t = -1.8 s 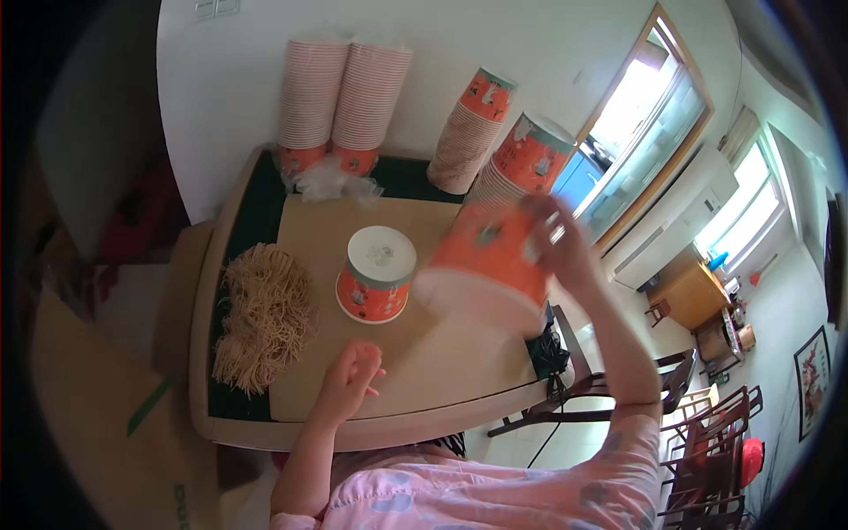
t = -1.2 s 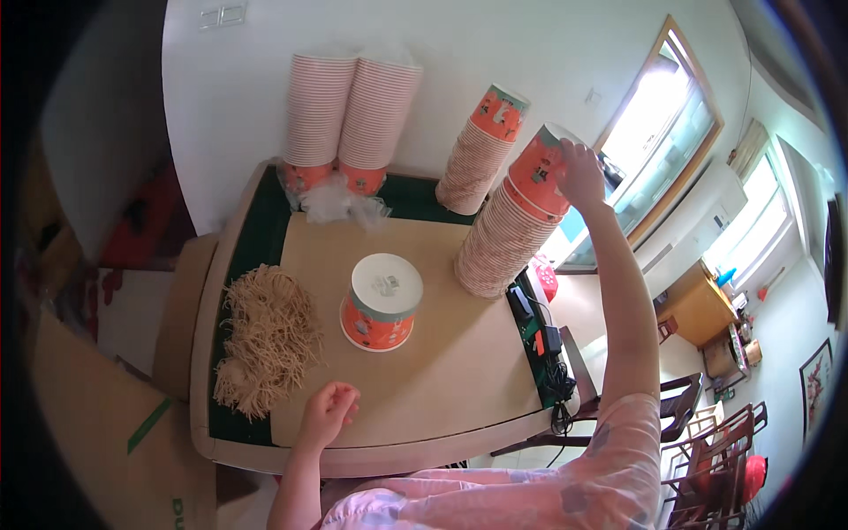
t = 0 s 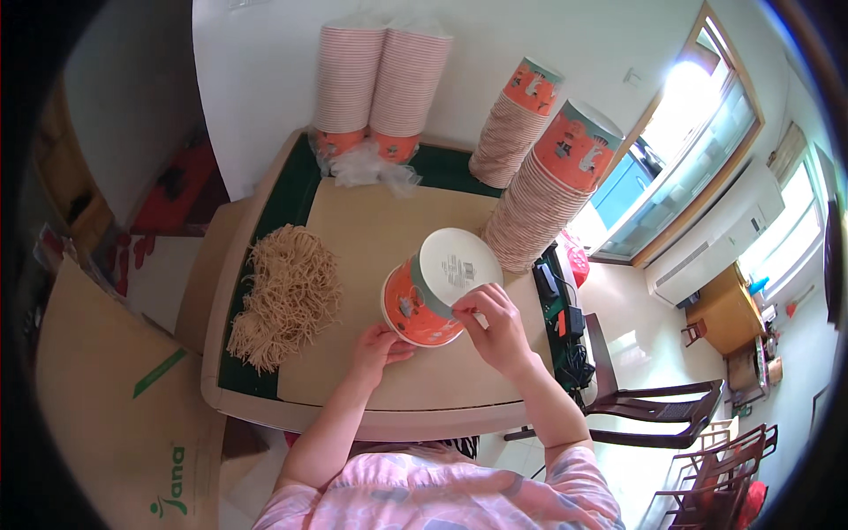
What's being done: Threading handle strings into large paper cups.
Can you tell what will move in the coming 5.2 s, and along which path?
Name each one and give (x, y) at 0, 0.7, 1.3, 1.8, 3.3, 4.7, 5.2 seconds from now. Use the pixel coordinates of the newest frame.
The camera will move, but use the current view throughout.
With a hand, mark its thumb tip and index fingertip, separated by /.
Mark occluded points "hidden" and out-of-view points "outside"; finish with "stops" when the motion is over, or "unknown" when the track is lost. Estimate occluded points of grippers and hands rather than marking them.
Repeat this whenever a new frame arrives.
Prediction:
orange paper cup with teal band: (441, 285) (453, 287) (442, 302) (469, 285) (436, 344) (435, 332) (435, 332)
short stack of orange paper cups: (415, 306) (416, 302) (403, 314) (418, 308) (395, 258) stops
tan handle string: hidden hidden hidden hidden hidden (390, 401) (423, 406)
left hand: (395, 328)/(401, 328) (403, 322)/(409, 320) (384, 310)/(398, 322) (384, 313)/(399, 322) (358, 347)/(357, 337) (389, 412)/(385, 408) (413, 422)/(409, 419)
right hand: (460, 313)/(462, 308) (461, 295)/(473, 297) (477, 277)/(487, 286) (513, 253)/(520, 264) (478, 352)/(481, 342) (400, 407)/(387, 400) (452, 392)/(446, 393)

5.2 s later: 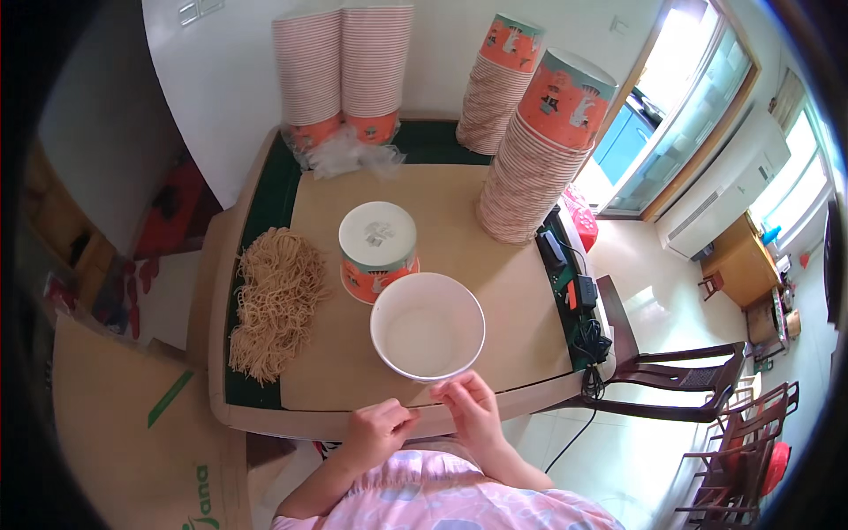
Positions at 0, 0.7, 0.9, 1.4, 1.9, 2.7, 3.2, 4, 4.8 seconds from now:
orange paper cup with teal band: (427, 326) (427, 326) (427, 326) (390, 330) (390, 331) (390, 331) (392, 334) (407, 333) (412, 333)
tan handle string: (424, 404) (489, 390) (495, 375) (431, 407) (432, 410) (434, 410) (441, 395) (467, 382) (447, 383)
left hand: (415, 420)/(411, 418) (462, 428)/(458, 423) (484, 372)/(485, 356) (413, 380)/(419, 358) (413, 381)/(419, 361) (415, 382)/(421, 361) (436, 369)/(437, 354) (453, 348)/(452, 347) (458, 351)/(450, 346)
right hand: (453, 387)/(446, 388) (508, 351)/(508, 355) (497, 348)/(496, 349) (438, 365)/(438, 361) (436, 372)/(435, 365) (435, 372)/(435, 363) (443, 363)/(444, 357) (475, 345)/(472, 340) (459, 354)/(460, 325)

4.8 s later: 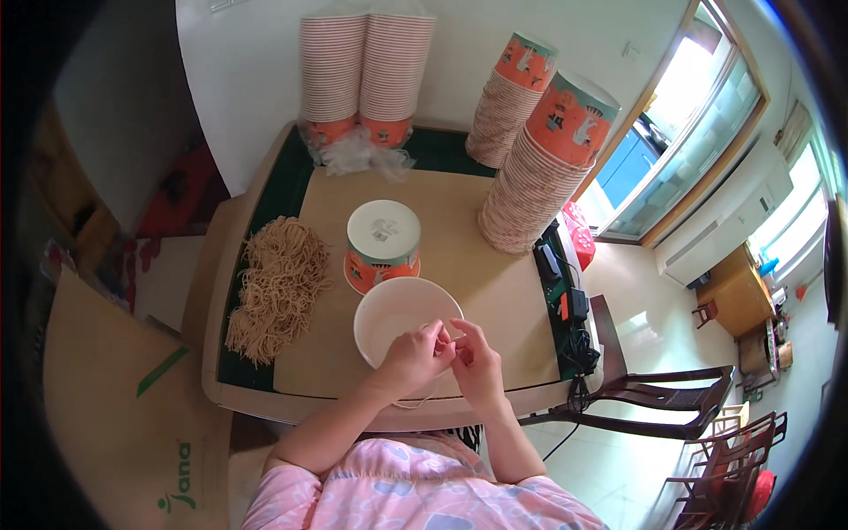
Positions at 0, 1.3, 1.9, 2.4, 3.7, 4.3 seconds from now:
tan handle string: (437, 378) (438, 356) (434, 367) (428, 372) (427, 375) (434, 362)
left hand: (451, 347)/(443, 342) (445, 330)/(447, 327) (451, 339)/(458, 338) (464, 351)/(461, 354) (461, 352)/(458, 354) (451, 336)/(452, 329)
right hand: (452, 351)/(455, 323) (456, 350)/(453, 343) (455, 349)/(457, 344) (467, 346)/(471, 333) (471, 349)/(472, 348) (461, 354)/(464, 349)

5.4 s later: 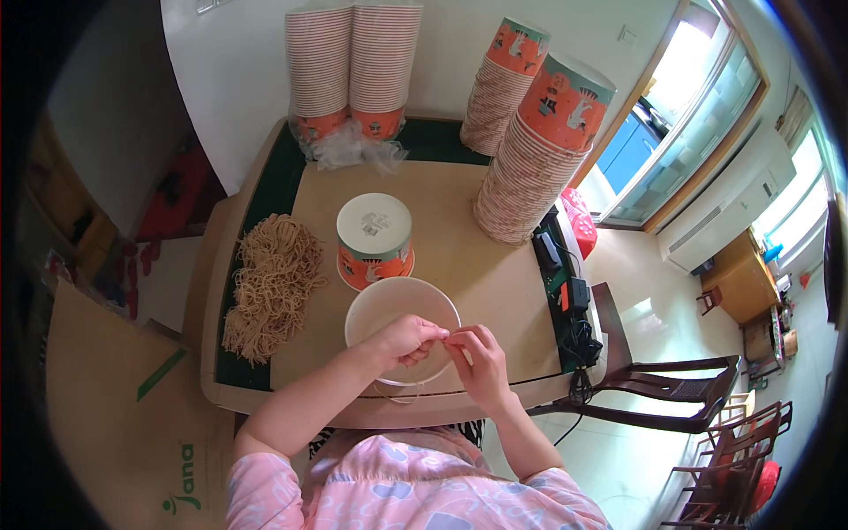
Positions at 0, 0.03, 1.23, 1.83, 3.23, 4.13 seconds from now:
tan handle string: (427, 367) (427, 367) (428, 370) (431, 370) (442, 355) (446, 358)
left hand: (446, 331)/(436, 343) (446, 331)/(434, 343) (445, 354)/(436, 360) (445, 341)/(441, 350) (445, 346)/(447, 352) (449, 368)/(444, 364)
right hand: (450, 346)/(452, 341) (450, 347)/(452, 342) (439, 371)/(437, 362) (449, 358)/(451, 352) (456, 353)/(458, 348) (456, 352)/(459, 345)

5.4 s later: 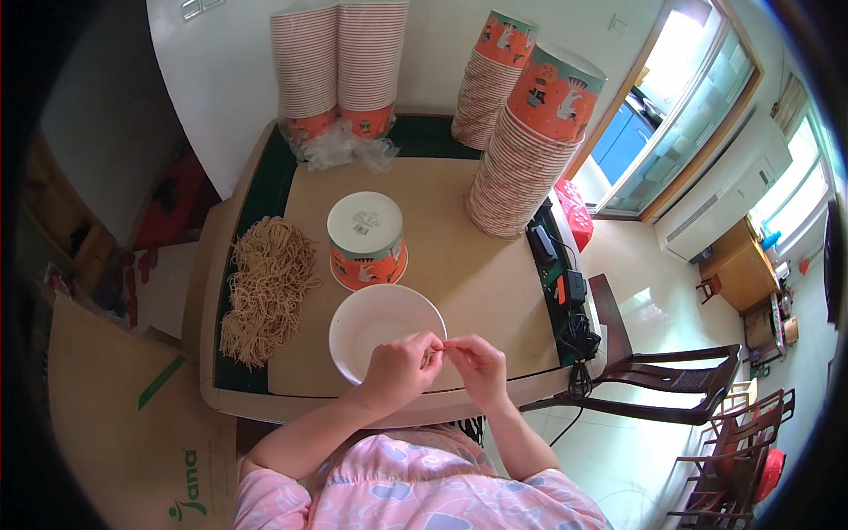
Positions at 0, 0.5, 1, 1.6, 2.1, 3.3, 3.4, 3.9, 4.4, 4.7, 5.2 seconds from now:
orange paper cup with teal band: (387, 338) (384, 345) (391, 345) stops

